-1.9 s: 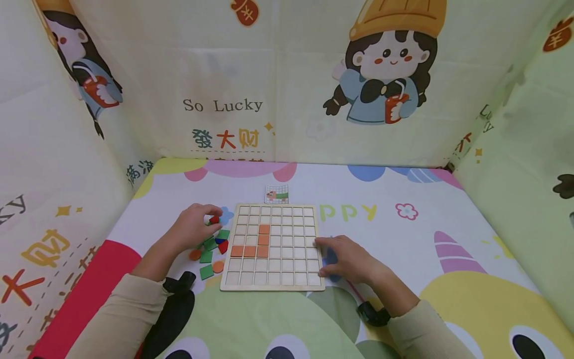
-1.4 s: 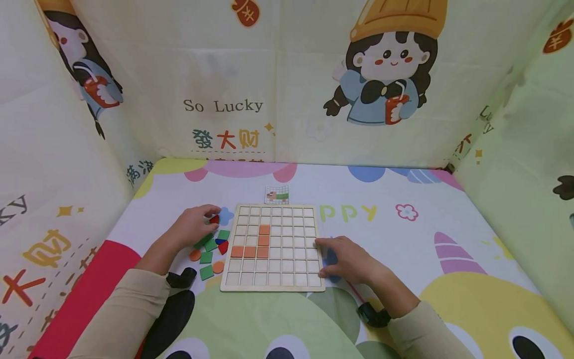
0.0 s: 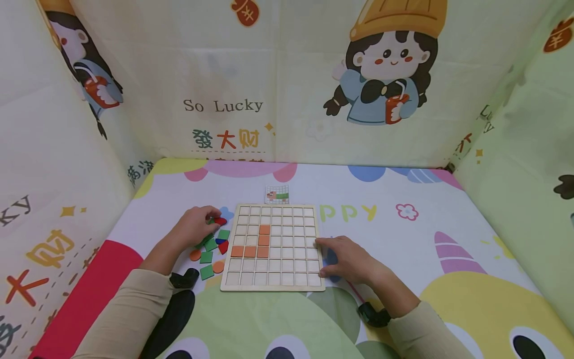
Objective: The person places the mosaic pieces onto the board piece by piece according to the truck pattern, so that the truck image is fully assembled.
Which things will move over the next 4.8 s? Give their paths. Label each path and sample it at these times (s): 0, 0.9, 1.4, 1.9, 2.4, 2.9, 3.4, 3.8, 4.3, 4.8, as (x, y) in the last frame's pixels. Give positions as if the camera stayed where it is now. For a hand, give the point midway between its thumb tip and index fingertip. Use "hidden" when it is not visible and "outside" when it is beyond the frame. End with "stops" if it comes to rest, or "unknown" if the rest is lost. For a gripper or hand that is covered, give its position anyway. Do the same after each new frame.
red quarter-circle tile: (221, 221) (245, 225) (249, 227) (252, 228) stops
left hand: (218, 222) (240, 225) (245, 229) (247, 230) (249, 232) (248, 232) (237, 226) (218, 227) (214, 236) (218, 247)

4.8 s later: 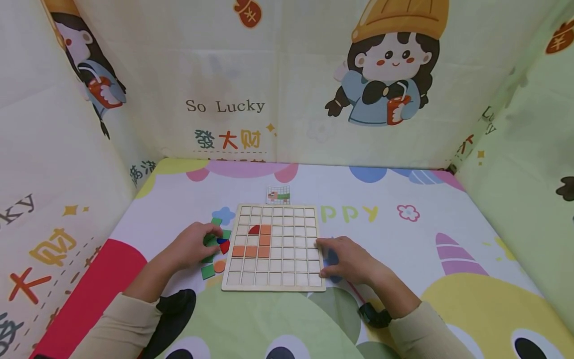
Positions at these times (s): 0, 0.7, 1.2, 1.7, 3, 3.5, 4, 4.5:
red quarter-circle tile: (224, 247) (224, 247) (226, 246) (224, 247) (223, 246) (230, 241) (239, 241) (239, 240)
left hand: (220, 247) (224, 247) (225, 248) (224, 250) (222, 252) (229, 245) (235, 243) (236, 244)

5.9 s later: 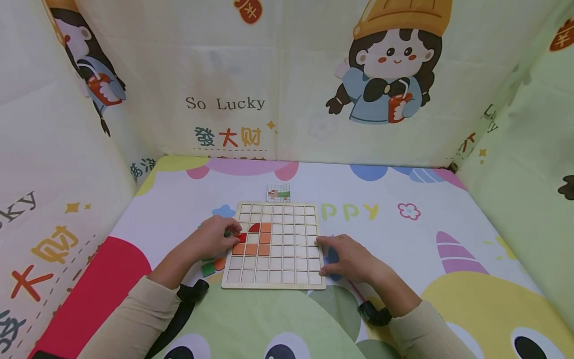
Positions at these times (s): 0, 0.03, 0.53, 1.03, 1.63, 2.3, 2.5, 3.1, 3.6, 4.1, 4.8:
left hand: (238, 240) (238, 239) (227, 235) (224, 232) (222, 233) (220, 238) (219, 238) (218, 244) (220, 246) (219, 247) (225, 241)

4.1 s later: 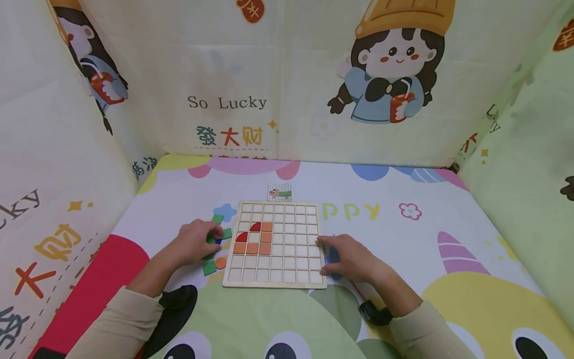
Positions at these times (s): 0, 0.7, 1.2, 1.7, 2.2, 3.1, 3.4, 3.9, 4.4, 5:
blue semicircle tile: (218, 241) (225, 238) (239, 237) (250, 237) stops
left hand: (220, 246) (226, 240) (241, 238) (251, 240) (256, 240) (253, 240) (252, 239) (248, 235) (234, 237) (225, 236)

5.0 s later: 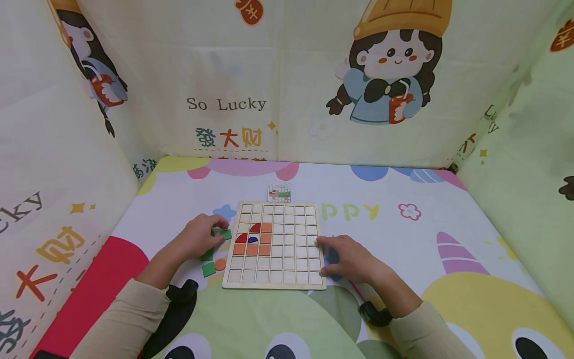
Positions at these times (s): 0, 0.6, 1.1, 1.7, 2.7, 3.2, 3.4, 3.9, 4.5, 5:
green square tile: (225, 234) (225, 234) (226, 235) (226, 234) (243, 229) (262, 233) (268, 234) (275, 236) stops
left hand: (225, 237) (224, 236) (224, 237) (224, 236) (241, 231) (261, 236) (268, 236) (275, 237) stops

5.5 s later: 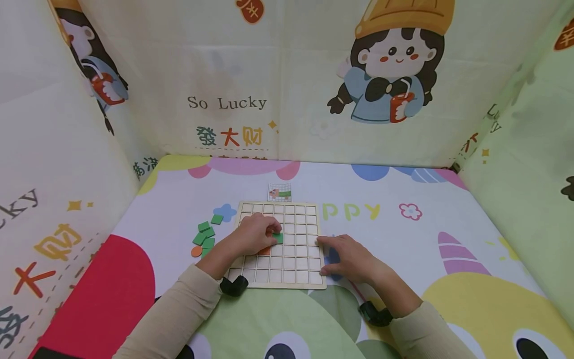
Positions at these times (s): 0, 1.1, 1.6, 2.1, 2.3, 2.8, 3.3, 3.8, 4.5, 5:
green square tile: (217, 219) (217, 219) (218, 219) (217, 218) (217, 219) (217, 218) (218, 218) (219, 219) (231, 219) (254, 225)
left hand: (278, 239) (221, 223) (216, 219) (216, 220) (216, 220) (215, 220) (214, 219) (214, 220) (227, 221) (251, 226)

